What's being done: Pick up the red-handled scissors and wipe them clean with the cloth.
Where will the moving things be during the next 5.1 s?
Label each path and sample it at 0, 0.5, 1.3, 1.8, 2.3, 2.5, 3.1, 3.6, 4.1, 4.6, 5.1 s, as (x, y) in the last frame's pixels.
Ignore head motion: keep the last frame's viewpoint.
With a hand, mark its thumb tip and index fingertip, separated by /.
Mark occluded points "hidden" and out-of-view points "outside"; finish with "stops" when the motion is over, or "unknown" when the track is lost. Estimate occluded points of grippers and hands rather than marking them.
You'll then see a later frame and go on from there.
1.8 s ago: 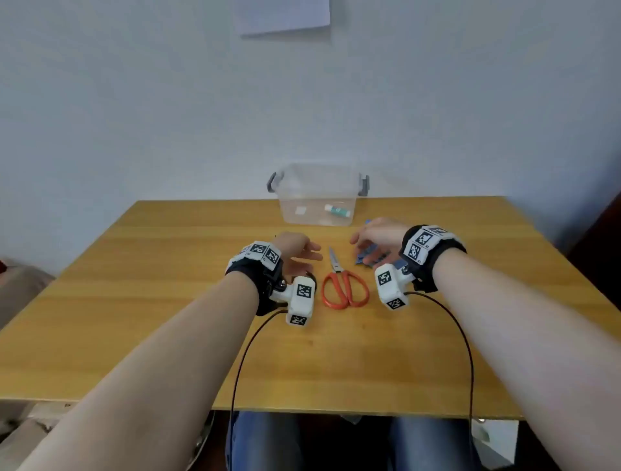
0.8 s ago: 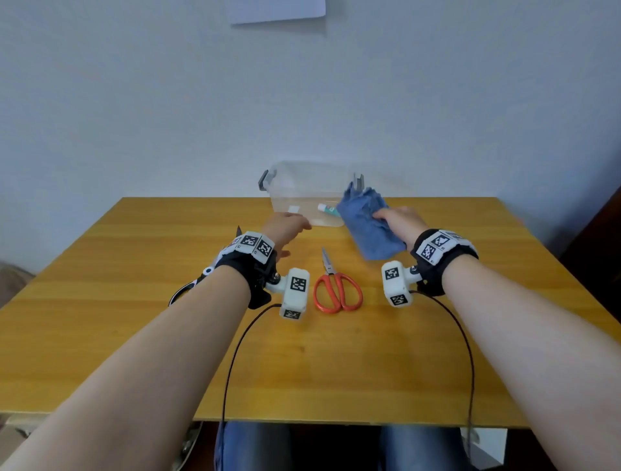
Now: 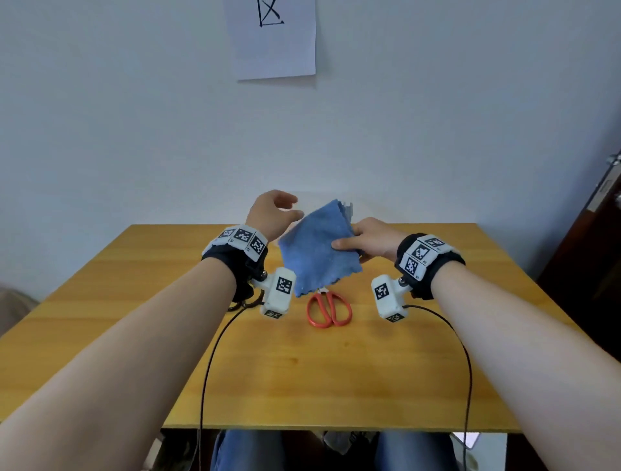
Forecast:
red-handled scissors: (327, 302) (327, 302) (324, 297) (327, 270) (307, 240) (303, 244) (313, 251) (317, 247) (313, 252) stops
blue cloth: (318, 248) (324, 245) (356, 319) (351, 313) (337, 297) (338, 297) (349, 297) (344, 258) (333, 255) stops
left hand: (302, 211)/(298, 202) (333, 246)/(322, 254) (327, 302)/(312, 302) (309, 275)/(319, 276) (264, 223)/(277, 228) (289, 235)/(297, 239) (317, 249)/(318, 252) (320, 245)/(320, 249) (316, 248)/(318, 256) (316, 252)/(320, 259) (319, 250)/(321, 252)
right hand: (331, 244)/(338, 249) (322, 226)/(327, 236) (342, 294)/(354, 298) (336, 282)/(339, 289) (324, 269)/(331, 273) (324, 272)/(332, 281) (334, 278)/(340, 288) (337, 254)/(335, 241) (325, 250)/(327, 249) stops

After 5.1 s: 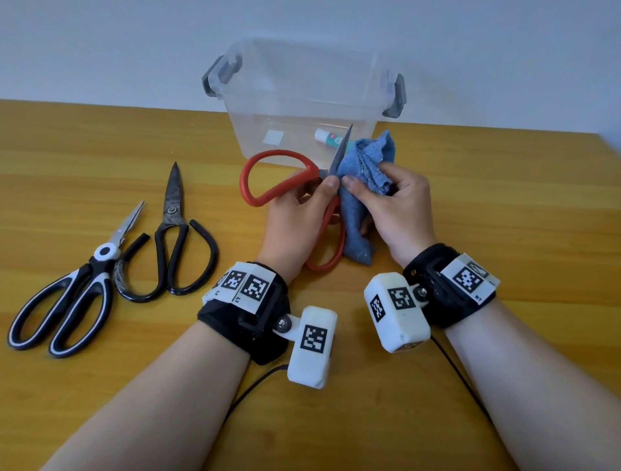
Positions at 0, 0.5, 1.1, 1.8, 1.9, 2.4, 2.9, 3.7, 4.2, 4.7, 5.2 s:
red-handled scissors: (322, 177) (327, 185) (318, 178) (316, 178) (318, 178) (324, 187) (321, 181) (324, 186) (322, 176) (299, 163) (315, 172)
blue cloth: (363, 189) (374, 189) (365, 189) (356, 195) (358, 194) (375, 188) (379, 181) (378, 184) (383, 173) (356, 178) (366, 184)
left hand: (330, 178)/(332, 182) (336, 187)/(332, 192) (326, 177)/(328, 194) (323, 176)/(327, 186) (327, 180)/(331, 191) (335, 185)/(335, 204) (330, 181)/(332, 201) (335, 184)/(338, 199) (331, 171)/(339, 185) (305, 165)/(310, 189) (320, 174)/(325, 193)
right hand: (346, 176)/(350, 176) (357, 175)/(366, 183) (349, 176)/(354, 172) (339, 184)/(341, 181) (345, 181)/(348, 179) (358, 175)/(365, 171) (366, 168)/(373, 168) (364, 170)/(372, 170) (373, 158)/(381, 157) (344, 177)/(350, 169) (352, 171)/(358, 167)

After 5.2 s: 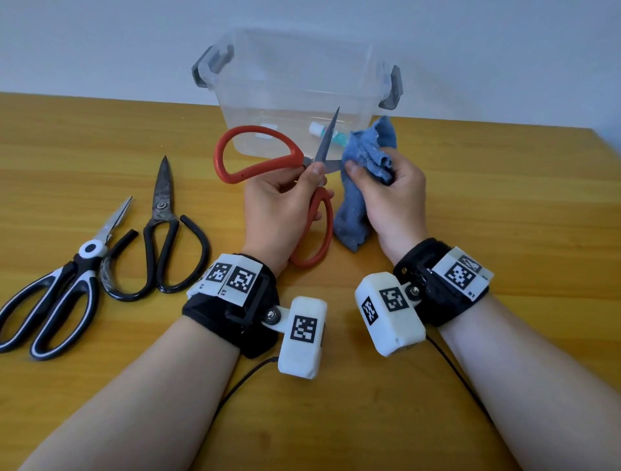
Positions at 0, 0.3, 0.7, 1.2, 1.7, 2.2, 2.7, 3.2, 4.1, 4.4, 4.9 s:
red-handled scissors: (310, 165) (307, 163) (305, 161) (300, 161) (307, 163) (310, 163) (292, 153) (313, 164) (308, 164) (310, 166) (305, 163)
blue cloth: (362, 177) (349, 182) (347, 191) (356, 182) (350, 188) (358, 187) (378, 144) (353, 162) (352, 180) (355, 182) (358, 181)
left hand: (315, 166)/(320, 187) (314, 164)/(325, 179) (309, 163)/(308, 200) (305, 161)/(311, 197) (311, 164)/(315, 200) (311, 165)/(317, 199) (298, 152)/(314, 171) (313, 165)/(319, 194) (310, 165)/(319, 197) (311, 167)/(322, 189) (308, 165)/(319, 191)
right hand: (347, 164)/(353, 159) (331, 175)/(336, 164) (330, 178)/(334, 177) (344, 168)/(348, 164) (335, 173)/(341, 167) (342, 168)/(344, 164) (361, 159)/(363, 136) (337, 171)/(339, 157) (340, 168)/(336, 156) (343, 166)/(339, 156) (348, 164)/(345, 156)

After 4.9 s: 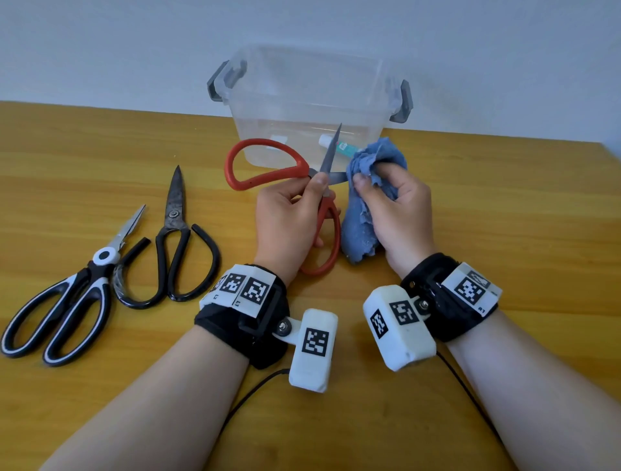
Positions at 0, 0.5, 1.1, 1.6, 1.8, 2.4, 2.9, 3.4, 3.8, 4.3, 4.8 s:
red-handled scissors: (315, 175) (316, 176) (324, 179) (313, 175) (321, 180) (314, 176) (320, 174) (310, 171) (318, 174) (326, 182) (344, 194)
blue cloth: (368, 193) (354, 201) (375, 197) (376, 193) (367, 202) (373, 196) (362, 203) (394, 182) (379, 198) (386, 189) (385, 209)
left hand: (319, 177)/(329, 203) (319, 177)/(324, 207) (325, 180)/(334, 205) (318, 176)/(329, 202) (325, 182)/(332, 211) (321, 176)/(329, 206) (321, 176)/(327, 207) (311, 172)/(328, 193) (319, 173)/(336, 192) (327, 182)/(332, 205) (352, 203)/(359, 195)
right hand: (358, 177)/(355, 169) (339, 187)/(339, 178) (366, 174)/(366, 172) (362, 175)/(367, 176) (353, 183)/(359, 185) (359, 176)/(363, 176) (347, 185)/(352, 183) (387, 162)/(396, 165) (370, 180)/(374, 182) (384, 187)/(388, 196) (373, 210)/(372, 193)

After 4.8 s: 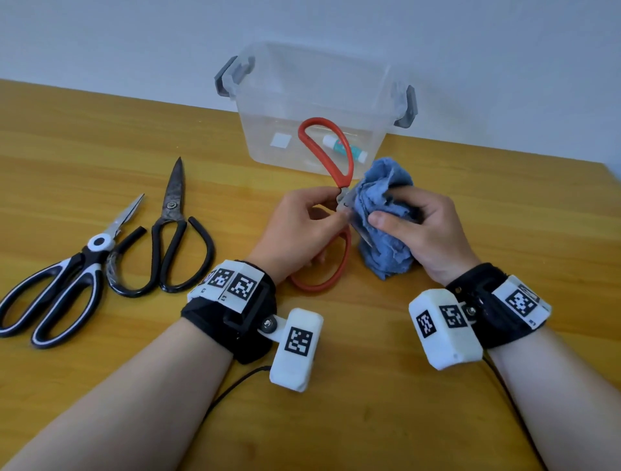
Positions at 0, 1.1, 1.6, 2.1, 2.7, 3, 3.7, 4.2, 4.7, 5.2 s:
red-handled scissors: (343, 197) (348, 205) (331, 188) (336, 195) (349, 203) (351, 207) stops
blue cloth: (381, 216) (385, 212) (419, 194) (385, 195) (388, 194) (383, 195) (375, 207) (387, 201) (388, 202) (376, 214)
left hand: (350, 207)/(357, 199) (349, 214)/(351, 223) (331, 198)/(337, 211) (335, 204)/(341, 218) (344, 214)/(344, 225) (346, 215)/(350, 227) (346, 217)/(358, 219) (348, 216)/(362, 219) (346, 217)/(354, 222) (348, 218)/(359, 220)
right hand: (370, 215)/(369, 199) (371, 197)/(373, 197) (424, 169)/(423, 168) (387, 199)/(382, 188) (375, 195)/(376, 180) (373, 197)/(371, 178) (358, 210)/(360, 195) (369, 200)/(374, 185) (370, 200)/(372, 185) (360, 209)/(363, 197)

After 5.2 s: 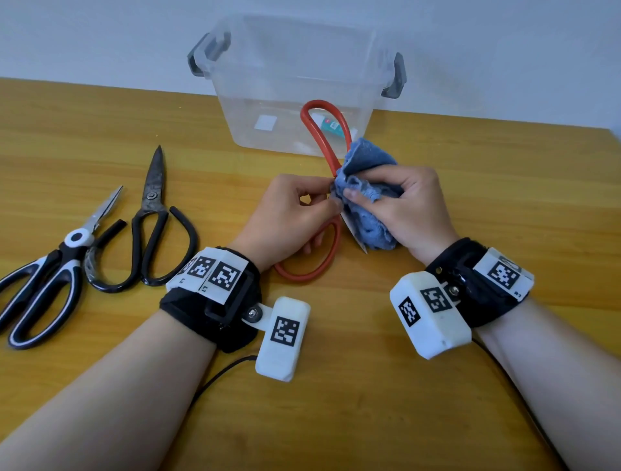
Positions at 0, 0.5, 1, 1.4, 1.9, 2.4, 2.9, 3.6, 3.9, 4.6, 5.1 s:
red-handled scissors: (336, 190) (335, 189) (335, 189) (335, 188) (331, 179) (330, 179) (336, 184) (337, 184) (333, 182) (330, 179) (337, 186)
blue cloth: (365, 192) (364, 192) (365, 188) (365, 189) (403, 142) (376, 165) (374, 169) (370, 175) (395, 161) (381, 150) (390, 158)
left hand: (336, 198)/(348, 200) (337, 199)/(352, 198) (337, 198)/(353, 198) (338, 197)/(353, 193) (329, 189)/(344, 184) (327, 188)/(335, 187) (333, 193)/(350, 186) (333, 195)/(348, 191) (329, 193)/(340, 193) (326, 190)/(338, 192) (332, 196)/(343, 200)
right hand: (348, 188)/(350, 175) (345, 192)/(346, 178) (347, 186)/(350, 174) (344, 190)/(347, 176) (390, 158)/(390, 139) (367, 175)/(364, 156) (362, 176)/(358, 154) (360, 176)/(358, 155) (388, 160)/(388, 135) (365, 175)/(382, 127) (374, 168)/(374, 142)

